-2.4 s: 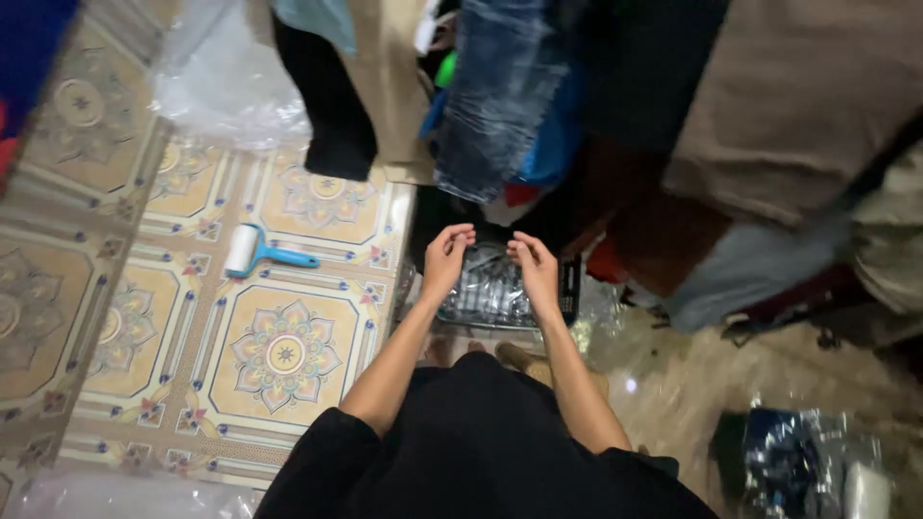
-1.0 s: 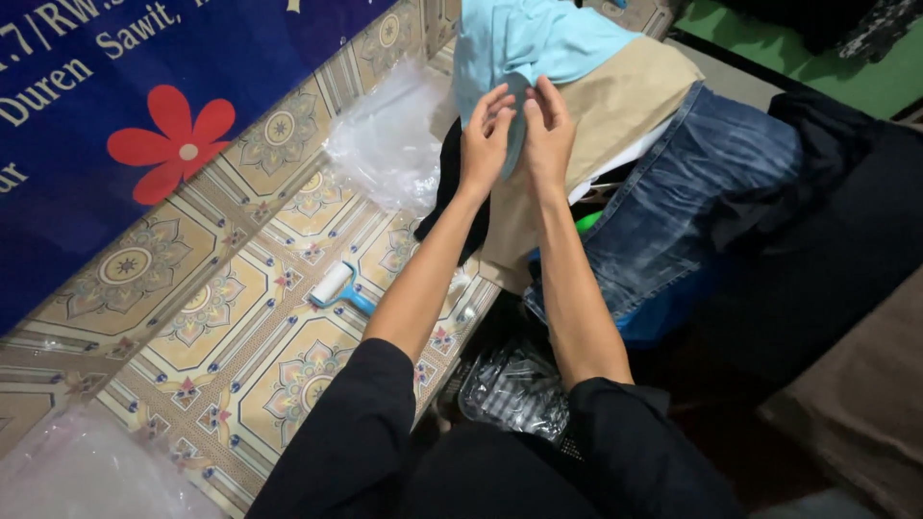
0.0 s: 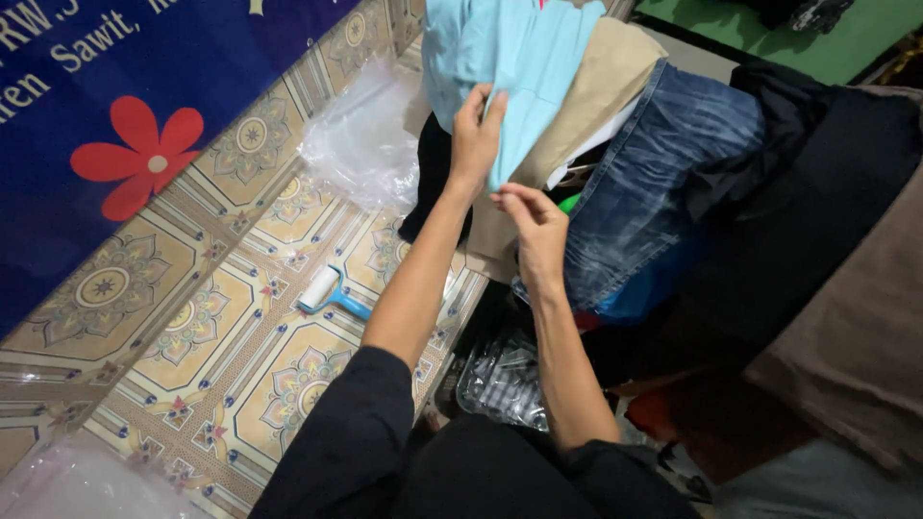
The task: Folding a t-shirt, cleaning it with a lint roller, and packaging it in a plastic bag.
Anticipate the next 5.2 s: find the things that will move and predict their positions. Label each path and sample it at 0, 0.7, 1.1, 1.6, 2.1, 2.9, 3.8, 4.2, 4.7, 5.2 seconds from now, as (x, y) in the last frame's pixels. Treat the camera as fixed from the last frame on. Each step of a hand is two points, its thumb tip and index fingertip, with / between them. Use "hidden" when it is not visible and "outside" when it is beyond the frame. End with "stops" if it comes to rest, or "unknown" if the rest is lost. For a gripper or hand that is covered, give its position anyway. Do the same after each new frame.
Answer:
light blue t-shirt: (508, 61) (491, 81) (472, 143) (402, 274) (288, 431) (281, 461) (296, 474) (294, 492) (289, 475) (286, 497)
left hand: (503, 101)/(506, 97) (432, 165)/(438, 150) (440, 213)/(447, 195) (307, 300)/(289, 264) (192, 452)/(192, 440) (230, 487)/(245, 480) outside (208, 515)/(209, 479) outside/(189, 508) outside/(217, 514)
right hand: (508, 199)/(503, 187) (482, 186)/(480, 169) (461, 230)/(481, 184) (377, 266)/(376, 246) (278, 407)/(268, 390) (258, 441)/(232, 428) (280, 432)/(288, 436) (206, 482)/(201, 489) (279, 424)/(272, 421) (303, 422)/(272, 422)

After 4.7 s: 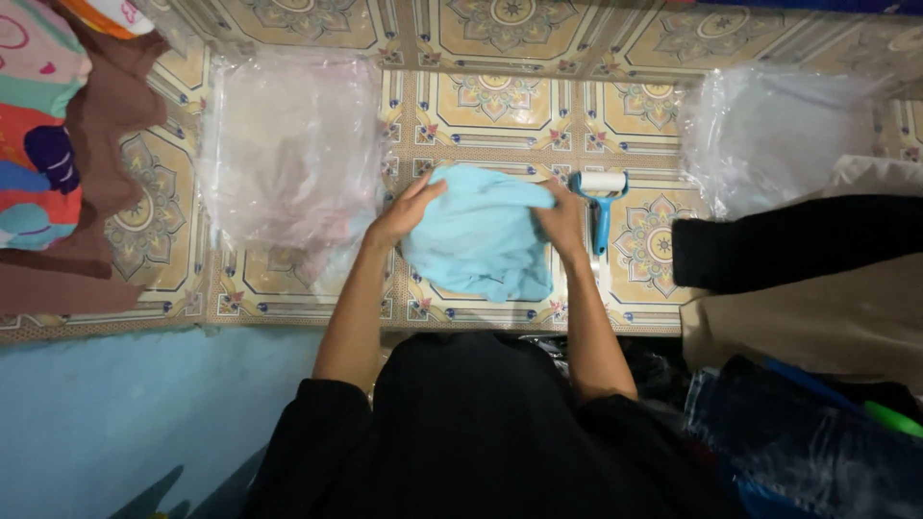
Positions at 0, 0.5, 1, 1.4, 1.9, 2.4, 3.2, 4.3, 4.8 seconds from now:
light blue t-shirt: (479, 234) (478, 247) (471, 160) (470, 165) (475, 169) (520, 104) (457, 176) stops
blue-handled lint roller: (600, 200) (600, 200) (600, 200) (605, 196) (686, 174) (738, 62) (610, 214) (555, 189) (531, 220)
left hand: (445, 185)/(432, 173) (433, 241)/(440, 198) (470, 187)/(461, 155) (464, 237)/(464, 232) (431, 213)/(437, 197) (365, 88)/(346, 50) (435, 259)/(434, 231) (490, 255)/(487, 221) (483, 257)/(479, 223)
right hand: (528, 204)/(528, 196) (569, 231)/(562, 205) (576, 173)/(597, 149) (596, 219)/(610, 212) (656, 194)/(666, 192) (681, 91)/(692, 71) (597, 235)/(611, 234) (549, 203)/(565, 198) (531, 236)/(543, 222)

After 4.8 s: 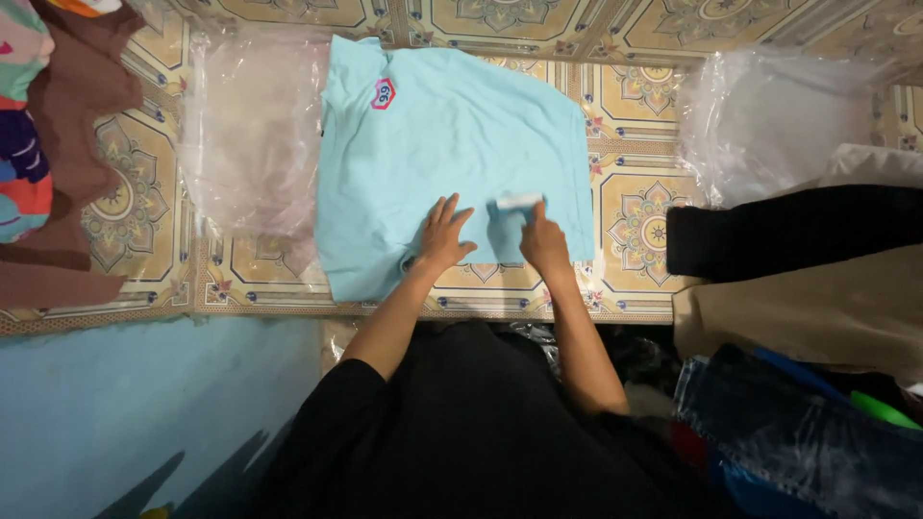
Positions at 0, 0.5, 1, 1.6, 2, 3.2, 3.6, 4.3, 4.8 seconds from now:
light blue t-shirt: (447, 166) (447, 166) (447, 166) (447, 166) (447, 166) (476, 167) (480, 163) (468, 162) (463, 162)
blue-handled lint roller: (524, 208) (502, 236) (472, 181) (439, 184) (457, 208) (478, 215) (466, 200) (428, 188) (362, 175)
left hand: (475, 245)/(470, 210) (454, 242)/(455, 214) (443, 244)/(437, 213) (425, 248)/(414, 215) (417, 250)/(401, 219) (411, 194)/(417, 173) (403, 176)/(415, 152) (391, 220)/(390, 201) (385, 246)/(392, 244)
right hand: (524, 224)/(536, 210) (524, 244)/(527, 224) (484, 204)/(490, 186) (461, 210)/(459, 191) (475, 219)/(467, 194) (503, 235)/(489, 213) (485, 224)/(477, 199) (457, 209)/(442, 188) (394, 196)/(376, 173)

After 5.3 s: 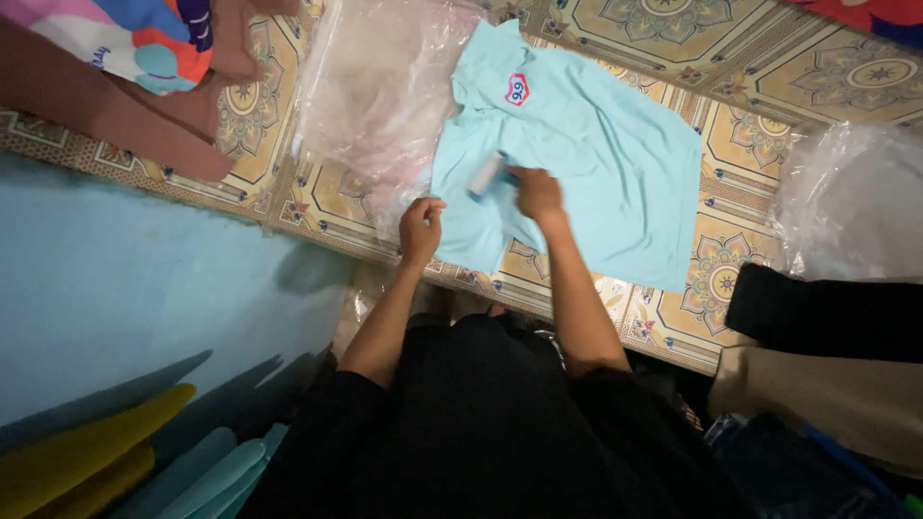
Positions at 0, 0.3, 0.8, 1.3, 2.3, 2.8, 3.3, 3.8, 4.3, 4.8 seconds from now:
light blue t-shirt: (570, 166) (566, 166) (572, 176) (579, 185) (580, 183) (578, 194) (577, 186) (584, 187) (581, 198) (581, 198)
blue-handled lint roller: (495, 174) (462, 159) (504, 217) (593, 249) (646, 212) (639, 234) (622, 244) (622, 244) (640, 241) (694, 189)
left hand: (436, 213)/(446, 208) (439, 225)/(450, 216) (437, 203)/(449, 194) (461, 210)/(472, 201) (543, 248)/(546, 231) (546, 276)/(568, 246) (558, 237)/(574, 195) (555, 235)/(567, 192) (561, 223)/(572, 182) (594, 294)/(621, 273)
right hand: (523, 191)/(507, 169) (485, 190)/(477, 162) (540, 228)/(516, 209) (628, 269)/(610, 249) (643, 242)/(660, 222) (629, 271)/(651, 247) (691, 175)/(699, 157) (732, 158)/(758, 150) (633, 267)/(650, 247) (684, 224)/(706, 193)

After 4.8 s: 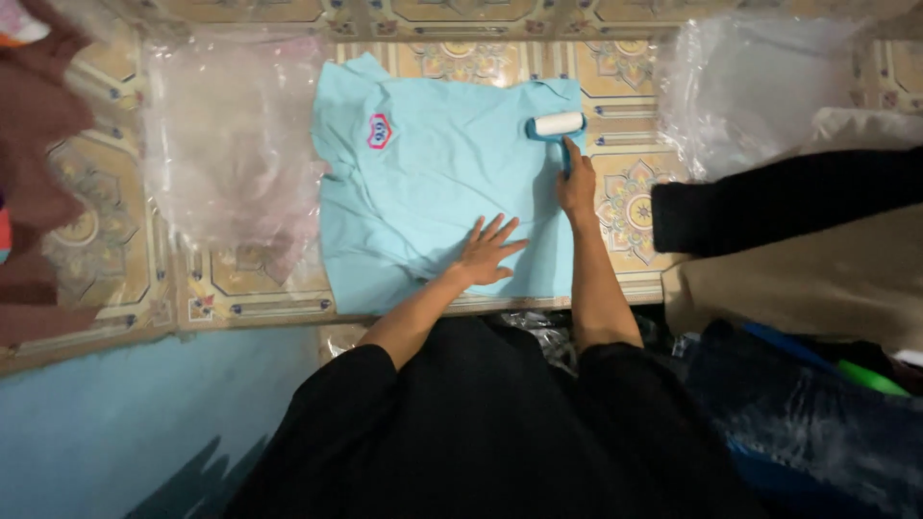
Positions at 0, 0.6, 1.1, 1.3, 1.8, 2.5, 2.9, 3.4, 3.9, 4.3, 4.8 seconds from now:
blue-handled lint roller: (558, 136) (499, 139) (443, 168) (424, 148) (342, 159) (367, 136) (492, 148) (546, 162) (505, 172) (468, 117) (409, 131)
left hand: (511, 271)/(527, 242) (436, 241)/(430, 208) (411, 235)/(391, 208) (407, 237)/(385, 211) (376, 237)/(355, 217) (381, 216)/(385, 195) (409, 223)/(404, 189) (438, 235)/(436, 202) (454, 237)/(457, 209) (444, 232)/(445, 208) (397, 228)/(384, 199)
right hand: (560, 174)/(565, 138) (506, 170)/(508, 141) (458, 195)/(451, 167) (445, 174)/(432, 149) (372, 181)/(350, 162) (399, 156)/(386, 123) (509, 185)/(513, 162) (550, 186)/(555, 161) (518, 193)/(514, 170) (476, 144)/(479, 118) (427, 158)/(420, 132)

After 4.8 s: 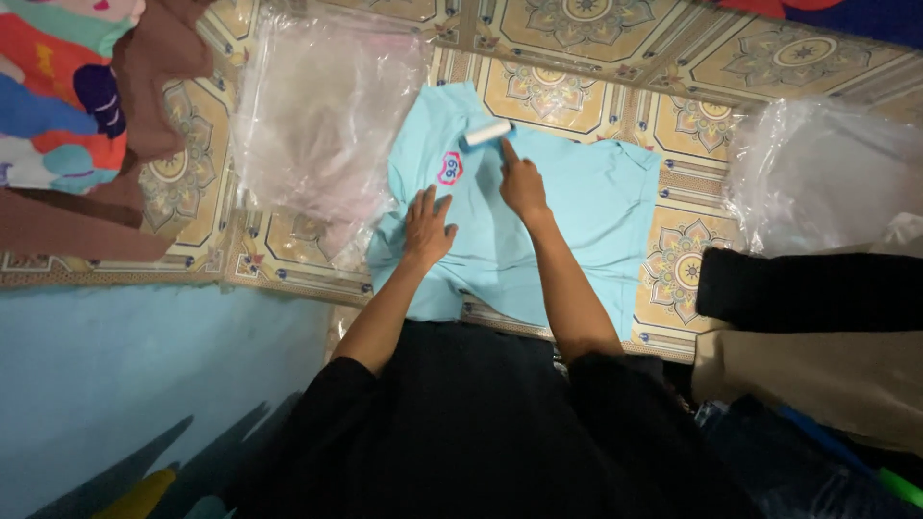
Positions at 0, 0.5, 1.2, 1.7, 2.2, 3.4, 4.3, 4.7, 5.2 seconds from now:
light blue t-shirt: (513, 221) (513, 221) (513, 221) (513, 221) (526, 238) (577, 134) (523, 140) (519, 146) (516, 163)
blue-handled lint roller: (492, 138) (456, 145) (544, 228) (551, 144) (582, 183) (830, 136) (609, 211) (583, 234) (612, 211)
left hand: (454, 227)/(449, 197) (448, 225)/(441, 201) (454, 225)/(447, 201) (489, 245)/(494, 217) (492, 230)/(501, 221) (451, 66)/(473, 33) (474, 230)/(481, 212) (460, 233)/(460, 226) (513, 237)/(520, 212)
right hand: (505, 168)/(505, 142) (470, 175)/(466, 142) (566, 252)/(560, 229) (556, 183)/(563, 149) (590, 201)/(602, 180) (794, 140)/(819, 115) (604, 236)/(615, 225) (595, 253)/(604, 245) (609, 236)/(622, 218)

